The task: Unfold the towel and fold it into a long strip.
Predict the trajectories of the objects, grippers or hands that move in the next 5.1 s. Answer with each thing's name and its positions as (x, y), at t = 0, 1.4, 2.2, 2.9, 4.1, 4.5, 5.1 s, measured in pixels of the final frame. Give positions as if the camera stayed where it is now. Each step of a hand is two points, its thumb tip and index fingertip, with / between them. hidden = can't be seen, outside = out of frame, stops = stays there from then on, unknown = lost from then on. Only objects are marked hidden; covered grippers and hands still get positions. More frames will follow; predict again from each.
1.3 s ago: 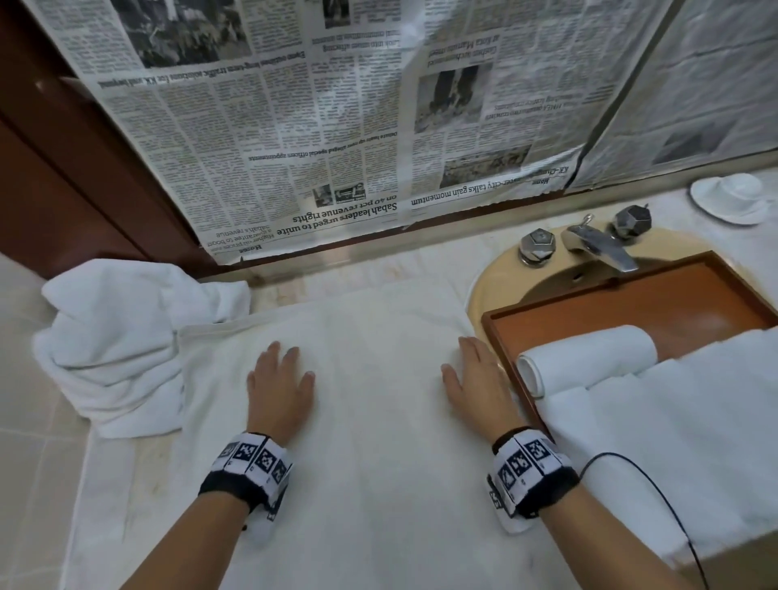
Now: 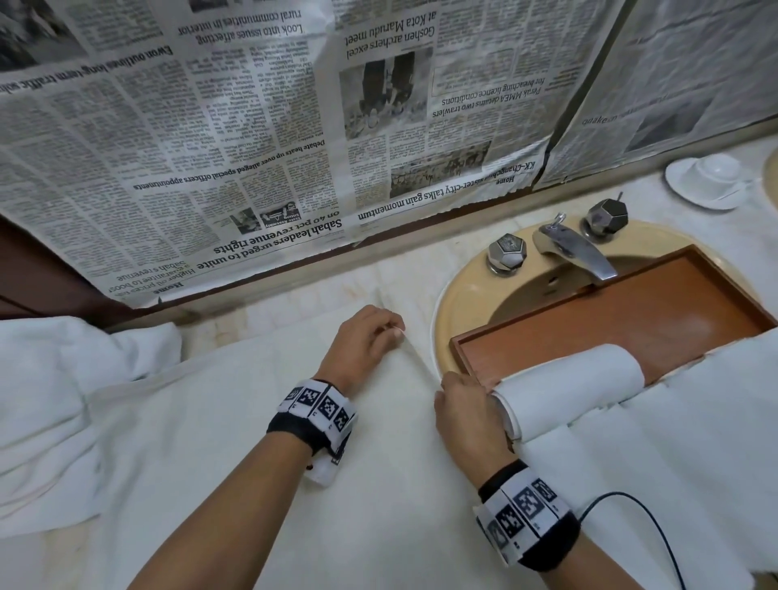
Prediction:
white hand towel: (310, 468) (193, 569) (214, 558) (317, 501) (321, 482) (320, 511) (334, 495)
left hand: (397, 332)/(403, 333) (85, 445)/(96, 439) (173, 480)/(174, 450) (295, 422)/(279, 381) (291, 416)/(286, 375) (278, 460)/(274, 414) (262, 429)/(240, 398)
right hand: (442, 403)/(447, 401) (83, 568)/(98, 575) (214, 477)/(238, 417) (329, 428)/(338, 376) (309, 417)/(311, 373) (341, 461)/(344, 408) (354, 422)/(358, 371)

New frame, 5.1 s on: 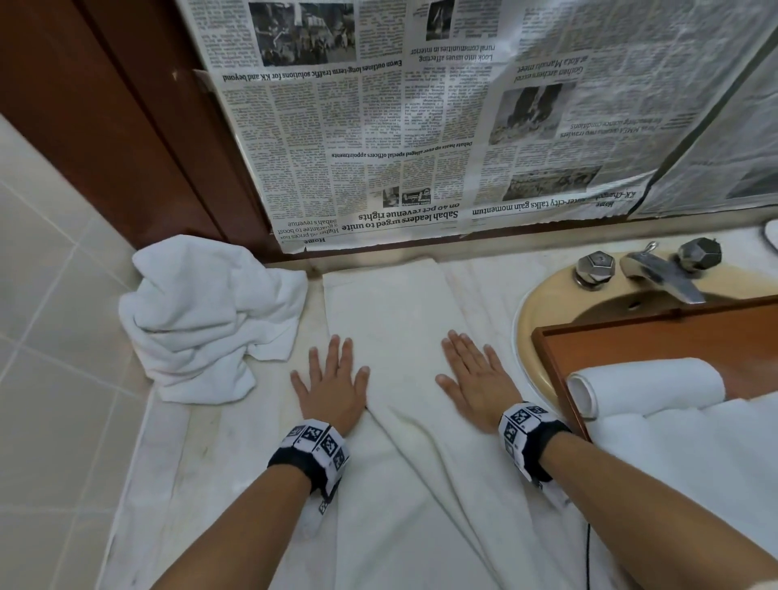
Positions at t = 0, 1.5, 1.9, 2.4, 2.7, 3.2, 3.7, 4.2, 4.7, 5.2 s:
left hand: (363, 368)/(347, 340) (376, 405)/(383, 400) (361, 415)/(367, 411) (330, 425)/(345, 422) (330, 430)/(343, 425) (367, 415)/(370, 382) (375, 400)/(368, 365) (373, 426)/(365, 388) (371, 453)/(360, 410) (381, 449)/(373, 406)
right hand: (443, 375)/(448, 340) (445, 458)/(452, 454) (415, 488)/(434, 484) (337, 513)/(350, 504) (338, 580)/(344, 575) (389, 416)/(392, 389) (404, 410)/(403, 377) (450, 424)/(449, 393) (485, 445)/(487, 406) (455, 426)/(447, 388)

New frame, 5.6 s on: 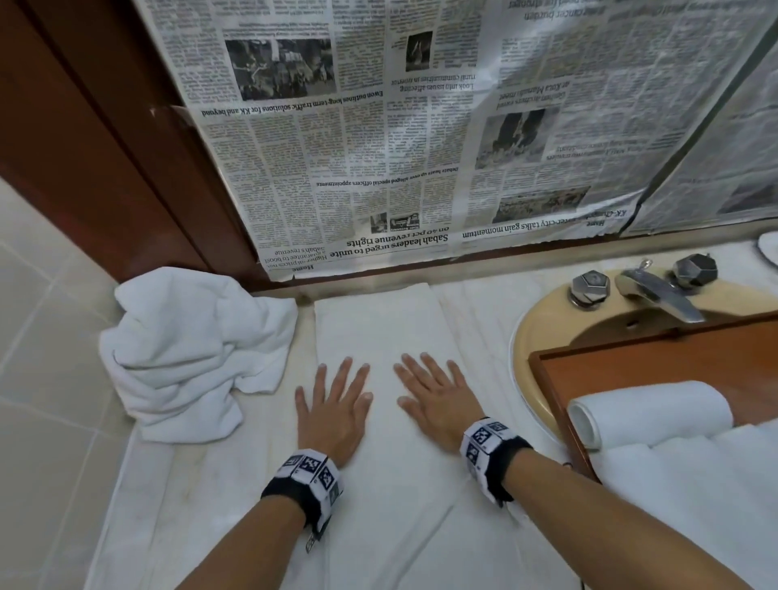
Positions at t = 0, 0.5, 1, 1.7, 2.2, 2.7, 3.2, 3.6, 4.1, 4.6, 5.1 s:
white hand towel: (401, 448) (399, 456) (404, 461) (403, 436) (412, 465) (413, 498) (398, 541) (404, 520) (402, 516) (411, 518) (410, 517)
left hand: (362, 393)/(361, 364) (370, 409)/(362, 377) (374, 473)/(358, 435) (367, 372)/(351, 344) (364, 451)/(358, 415) (399, 519)/(406, 493) (343, 570)/(356, 568) (323, 577)/(340, 574) (320, 576)/(329, 554) (344, 586)/(339, 550) (365, 565)/(356, 512)
right hand: (406, 397)/(398, 363) (420, 403)/(421, 366) (444, 458)/(450, 431) (425, 365)/(429, 334) (467, 455)/(457, 416) (506, 551)/(504, 538) outside outside outside/(482, 582) outside (433, 552)/(438, 486)

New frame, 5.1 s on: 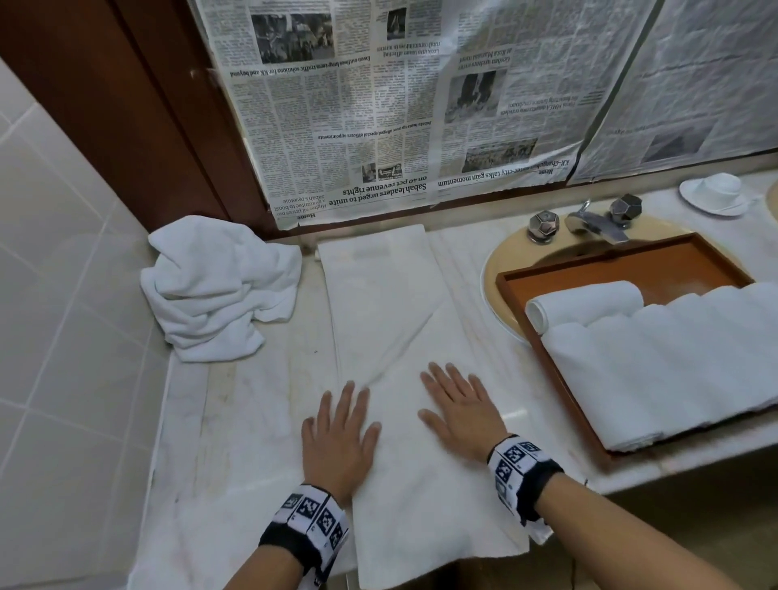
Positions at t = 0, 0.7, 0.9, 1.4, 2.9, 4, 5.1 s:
white hand towel: (407, 392) (406, 361) (401, 356) (398, 349) (411, 377) (415, 381) (412, 353)
left hand: (375, 423)/(364, 397) (366, 349)/(350, 327) (374, 334)/(366, 315) (362, 317)/(356, 297) (367, 408)/(355, 378) (404, 481)/(384, 441) (415, 436)/(399, 408)
right hand: (426, 409)/(428, 372) (442, 330)/(447, 305) (411, 341)/(405, 321) (414, 309)/(411, 290) (478, 390)/(478, 360) (483, 467)/(482, 425) (462, 430)/(455, 401)

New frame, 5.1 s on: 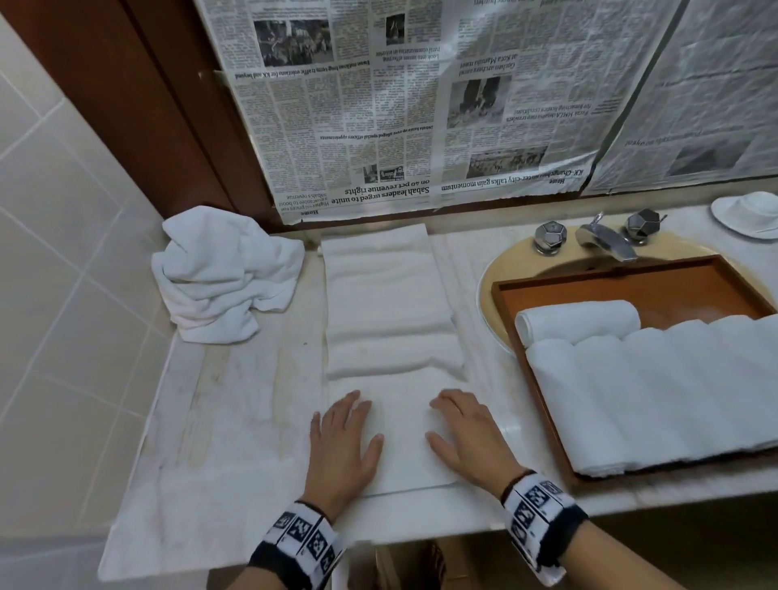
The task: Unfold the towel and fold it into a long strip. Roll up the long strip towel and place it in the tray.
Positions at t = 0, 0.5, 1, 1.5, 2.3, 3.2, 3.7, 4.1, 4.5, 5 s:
white hand towel: (391, 355) (389, 358) (390, 360) (394, 367) (394, 368) (392, 362) (392, 370) stops
left hand: (382, 436)/(373, 407) (401, 496)/(388, 462) (376, 487)/(380, 475) (379, 489)/(367, 497) (384, 512)/(374, 496) (385, 488)/(372, 468) (354, 460)/(353, 449) (345, 461)/(345, 449) (364, 466)/(360, 448) (360, 450)/(325, 470)
right hand: (430, 436)/(430, 406) (447, 473)/(448, 467) (448, 486)/(446, 467) (458, 480)/(459, 481) (480, 529)/(470, 506) (474, 496)/(469, 472) (466, 442)/(458, 429) (459, 473)/(462, 450) (457, 442)/(448, 425) (457, 428)/(468, 427)

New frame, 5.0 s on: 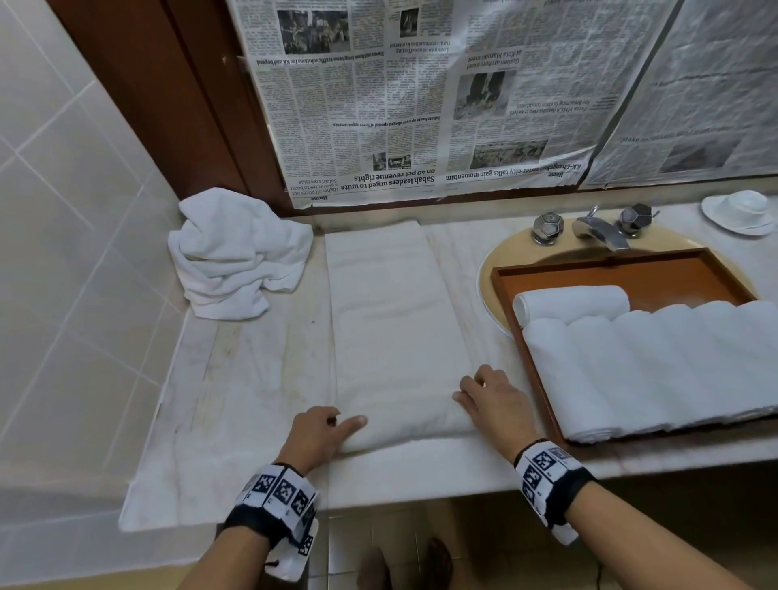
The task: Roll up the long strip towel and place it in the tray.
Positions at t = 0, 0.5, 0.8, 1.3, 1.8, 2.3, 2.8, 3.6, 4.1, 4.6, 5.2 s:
white hand towel: (396, 347) (397, 346) (395, 348) (396, 355) (396, 357) (399, 366) (399, 365) (399, 374) (400, 378) (398, 380) (402, 391)
left hand: (366, 416)/(333, 433) (375, 435)/(360, 416) (391, 455)/(379, 427) (352, 409)/(354, 398) (379, 440)/(357, 394) (351, 400)/(346, 419) (381, 416)/(367, 389) (389, 423)/(370, 396) (395, 435)/(371, 405) (397, 404)/(376, 382) (403, 402)/(384, 389)
right hand: (457, 399)/(467, 398) (471, 445)/(471, 424) (459, 412)/(461, 403) (455, 394)/(452, 384) (444, 428)/(453, 401) (443, 398)/(452, 406) (455, 394)/(451, 385) (427, 403)/(435, 388) (421, 415)/(424, 389) (417, 415)/(439, 387) (416, 433)/(435, 400)

